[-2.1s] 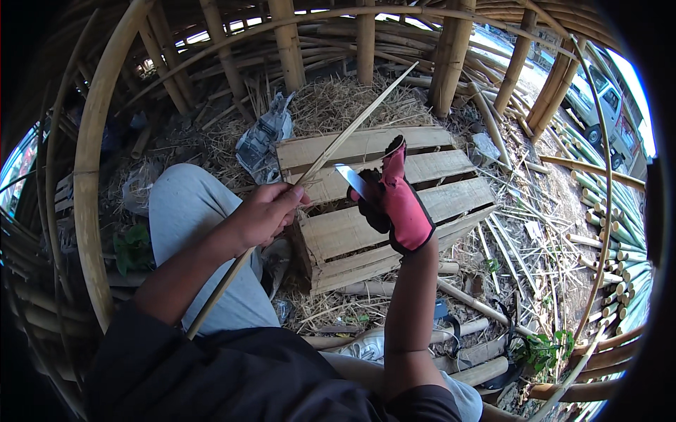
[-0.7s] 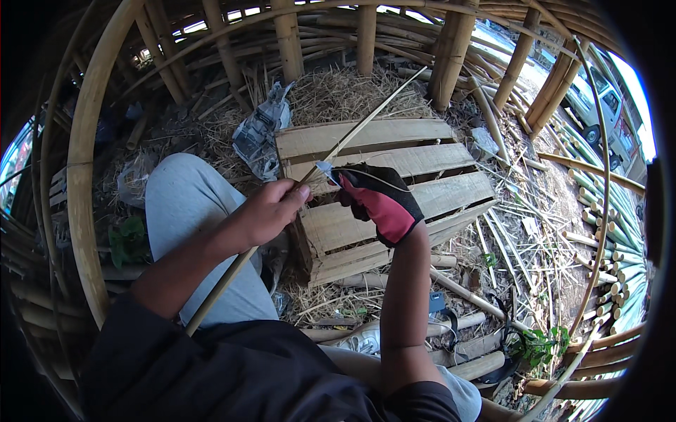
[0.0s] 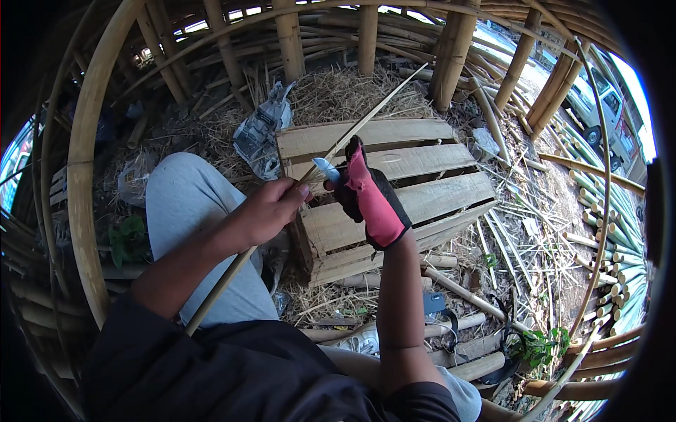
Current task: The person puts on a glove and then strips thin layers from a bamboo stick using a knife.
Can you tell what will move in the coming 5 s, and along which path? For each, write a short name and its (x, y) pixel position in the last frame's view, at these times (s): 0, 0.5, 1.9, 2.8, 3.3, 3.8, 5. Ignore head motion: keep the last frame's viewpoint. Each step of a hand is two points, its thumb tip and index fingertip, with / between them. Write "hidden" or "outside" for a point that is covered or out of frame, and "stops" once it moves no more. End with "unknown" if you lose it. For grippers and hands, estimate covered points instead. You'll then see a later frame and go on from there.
long pointed bamboo strip: (308, 177) (318, 180) (327, 194) (334, 192) (331, 174) (335, 188) (324, 193)
left hand: (306, 183)/(309, 198) (313, 190)/(311, 203) (321, 200)/(324, 211) (322, 188)/(327, 225) (311, 179)/(318, 212) (321, 192)/(322, 220) (333, 229)/(318, 229)
right hand: (338, 167)/(332, 188) (345, 152)/(335, 185) (343, 153)/(333, 176) (374, 160)/(373, 200) (459, 193)/(443, 191) (515, 190)/(487, 187) (393, 223)/(379, 216)

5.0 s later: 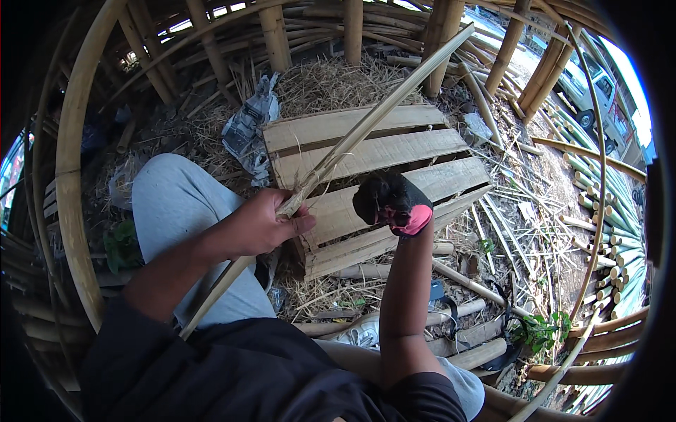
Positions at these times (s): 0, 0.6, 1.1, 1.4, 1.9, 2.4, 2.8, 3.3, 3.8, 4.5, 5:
long pointed bamboo strip: (308, 185) (303, 179) (301, 183) (328, 201) (323, 234) (324, 243) (329, 243) stops
small knife: hidden (305, 222) (367, 188) (396, 172) (432, 153) (434, 155) (433, 159) (429, 161) (421, 172) (435, 169) (422, 176)
left hand: (319, 221)/(304, 222) (313, 210)/(299, 212) (302, 211)/(304, 191) (310, 217)/(313, 230) (307, 241)/(301, 258) (314, 245)/(306, 266) (315, 248)/(308, 270) (315, 241)/(308, 266) (316, 241)/(307, 266) (315, 246)/(305, 269) (316, 248)/(307, 272)
right hand: (381, 212)/(366, 205) (312, 234)/(311, 210) (492, 156)/(475, 155) (523, 200)/(516, 192) (436, 154)/(432, 165) (437, 156)/(437, 163) (437, 156)/(441, 171) (431, 154)/(434, 171) (419, 166)/(427, 181) (440, 173)/(437, 185) (422, 170)/(429, 189)

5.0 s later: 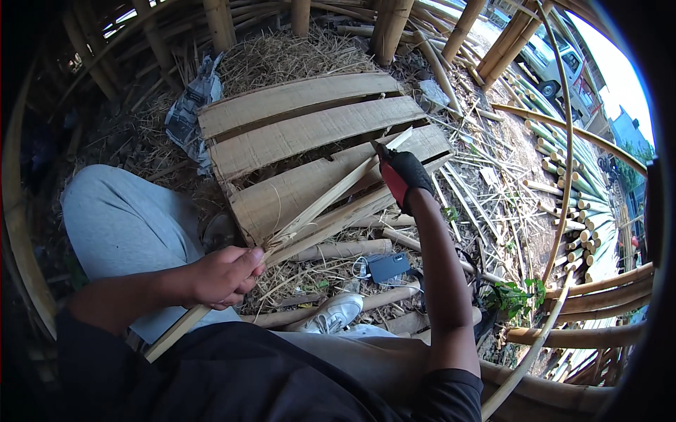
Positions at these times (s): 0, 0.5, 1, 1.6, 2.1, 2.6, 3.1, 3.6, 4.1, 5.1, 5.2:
long pointed bamboo strip: (278, 239) (272, 241) (271, 239) (268, 232) (274, 239) (273, 237) (262, 237) (266, 236) stops
small knife: (378, 149) (339, 172) (336, 162) (363, 154) (369, 151) (359, 159) (342, 164) (311, 189) (359, 161) (362, 157) (339, 177)
left hand: (261, 246)/(257, 273) (256, 248)/(251, 273) (258, 247)/(253, 271) (256, 241)/(251, 264) (260, 247)/(255, 271) (258, 245)/(252, 269) (249, 247)/(244, 269) (254, 247)/(247, 267) stops
right hand: (378, 143)/(387, 162) (341, 171)/(357, 193) (341, 162)/(354, 181) (374, 171)/(364, 164) (374, 148)/(379, 168) (358, 153)/(367, 176) (350, 163)/(358, 186) (321, 192)/(330, 195) (356, 159)/(365, 182) (359, 160)/(372, 185) (338, 183)/(351, 197)

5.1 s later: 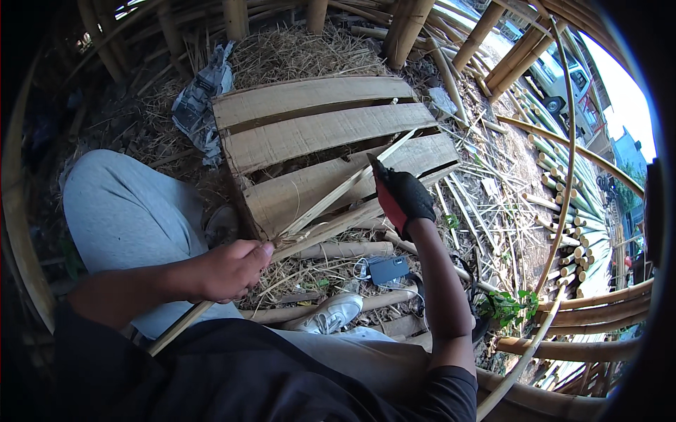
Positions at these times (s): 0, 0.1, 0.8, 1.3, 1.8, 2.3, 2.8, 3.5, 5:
long pointed bamboo strip: (286, 234) (284, 235) (285, 231) (287, 234) (292, 234) (287, 236) (291, 234) (298, 258) (291, 253)
small knife: (374, 161) (351, 179) (336, 194) (337, 186) (362, 166) (351, 169) (358, 166) (431, 141) (325, 197)
left hand: (273, 243)/(265, 267) (270, 244)/(262, 268) (271, 242)/(260, 262) (273, 247)/(263, 268) (277, 245)/(268, 270) (272, 248)/(265, 272) (274, 248)/(266, 271) (281, 270)/(274, 294) (266, 244)/(273, 287)
right hand: (372, 164)/(381, 189) (351, 185)/(361, 199) (347, 198)/(356, 198) (351, 194)/(356, 198) (372, 175)/(377, 178) (370, 180)/(369, 178) (373, 175)/(374, 171) (442, 146)/(438, 144) (338, 204)/(340, 196)

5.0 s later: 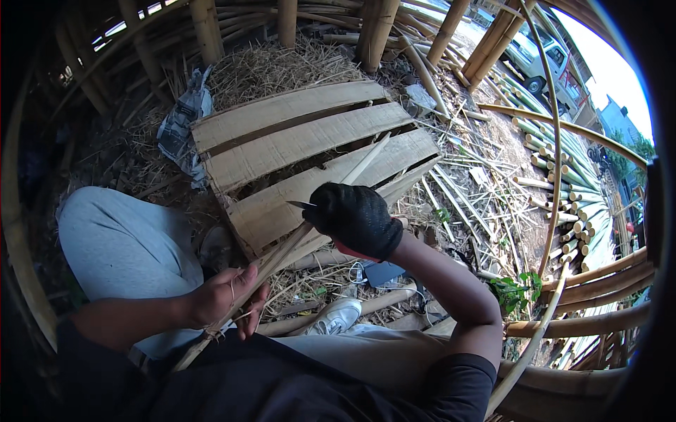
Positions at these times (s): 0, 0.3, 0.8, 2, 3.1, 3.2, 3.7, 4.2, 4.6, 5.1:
long pointed bamboo strip: (275, 263) (273, 256) (274, 257) (275, 251) (271, 249) stops
small knife: (303, 206) (366, 138) (366, 152) (366, 156) (363, 158) (355, 157) (328, 184) (325, 186) (320, 187) (308, 198)
left hand: (250, 256)/(263, 297) (261, 261)/(259, 287) (264, 255)/(257, 284) (267, 250)/(262, 282) (259, 248)/(262, 280) stops
right hand: (315, 211)/(318, 202) (369, 156)/(360, 149) (366, 145)/(375, 165) (365, 148)/(371, 168) (365, 161)/(370, 185) (362, 155)/(364, 176) (336, 181)/(345, 194) (330, 189)/(332, 191) (331, 191)/(331, 188) (319, 205)/(321, 205)

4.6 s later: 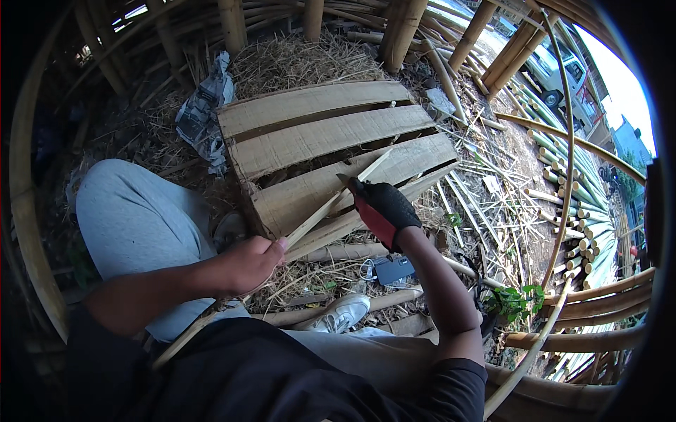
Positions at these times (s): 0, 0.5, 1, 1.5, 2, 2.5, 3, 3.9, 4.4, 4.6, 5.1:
small knife: (346, 181) (335, 191) (356, 177) (342, 179) (320, 201) (338, 183) (324, 192) (317, 193) (316, 191) (322, 188) (314, 190)
left hand: (285, 238)/(280, 266) (287, 239)/(281, 265) (287, 240)/(279, 269) (284, 238)/(279, 264) (285, 239)/(274, 265) (283, 240)/(270, 264) (283, 240)/(268, 265) (281, 242)/(267, 264) (281, 240)/(267, 264) (284, 237)/(271, 261) (280, 236)/(264, 265)
right hand: (358, 187)/(356, 184) (346, 199)/(346, 199) (361, 185)/(363, 192) (351, 186)/(354, 189) (330, 210)/(333, 208) (346, 191)/(347, 195) (326, 200)/(338, 205) (327, 203)/(329, 184) (329, 189)/(324, 221) (335, 189)/(321, 218) (327, 213)/(326, 204)

